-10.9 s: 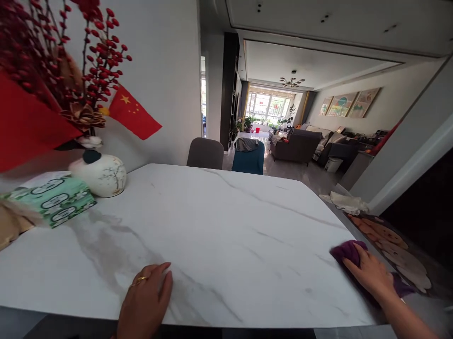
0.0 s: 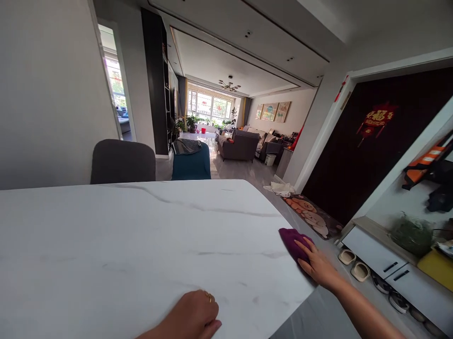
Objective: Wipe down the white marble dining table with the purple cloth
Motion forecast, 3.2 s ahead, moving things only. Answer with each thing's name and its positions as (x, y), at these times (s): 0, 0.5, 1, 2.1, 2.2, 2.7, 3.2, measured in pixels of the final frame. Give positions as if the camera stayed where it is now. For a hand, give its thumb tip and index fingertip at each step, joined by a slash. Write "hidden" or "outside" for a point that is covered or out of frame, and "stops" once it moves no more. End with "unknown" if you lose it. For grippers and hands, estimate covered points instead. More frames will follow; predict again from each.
purple cloth: (294, 245) (264, 202) (270, 207) (310, 274) (303, 281) (247, 332) outside
right hand: (299, 258)/(295, 241) (264, 208)/(264, 199) (274, 216)/(272, 206) (321, 283)/(308, 268) (318, 289)/(302, 275) outside/(237, 330) outside

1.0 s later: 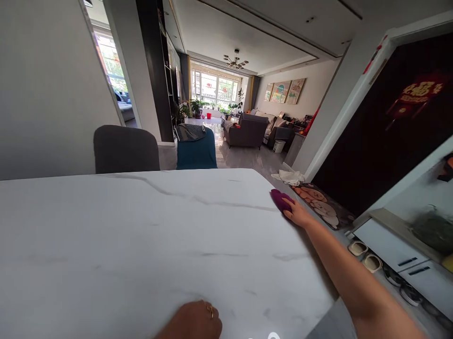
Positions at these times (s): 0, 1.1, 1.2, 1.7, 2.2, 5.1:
purple cloth: (281, 201) (330, 284) (322, 292) outside outside hidden
right hand: (285, 211)/(283, 199) (343, 295)/(328, 277) (340, 301)/(321, 287) outside outside outside

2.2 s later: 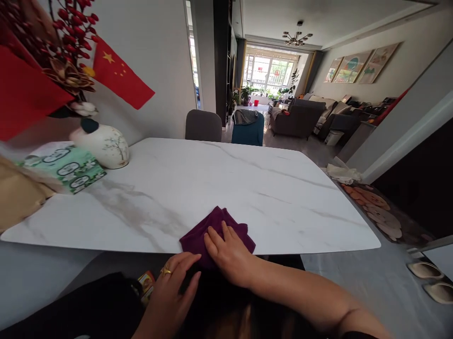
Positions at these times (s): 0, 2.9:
purple cloth: (216, 237) (69, 233)
left hand: (195, 269)/(201, 256) (67, 252)/(79, 224)
right hand: (216, 259)/(204, 235) (261, 246)/(244, 232)

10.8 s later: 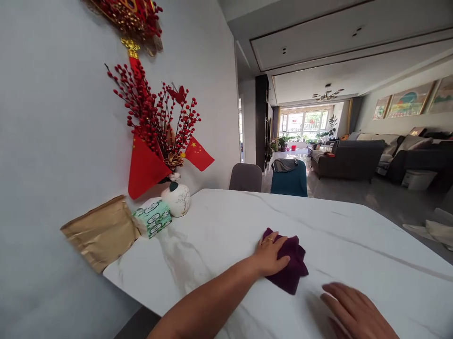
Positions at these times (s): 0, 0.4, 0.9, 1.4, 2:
purple cloth: (285, 260) (274, 258) (248, 225) (229, 202) (228, 201)
left hand: (290, 261)/(286, 237) (240, 245)/(237, 249) (238, 252)/(237, 255) (239, 259)/(236, 262) (239, 255)/(236, 258)
right hand: (334, 315)/(318, 298) (279, 282)/(265, 254) (246, 231)/(241, 221) (224, 202)/(225, 198) (225, 210)/(226, 199)

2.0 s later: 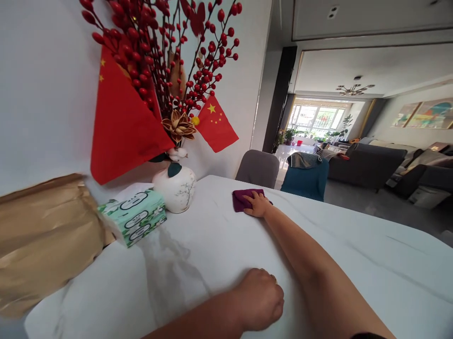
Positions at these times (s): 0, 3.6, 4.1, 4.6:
purple cloth: (248, 200) (211, 188) (254, 184) hidden
right hand: (244, 212)/(244, 196) (212, 197)/(206, 188) (244, 190)/(244, 186) unknown

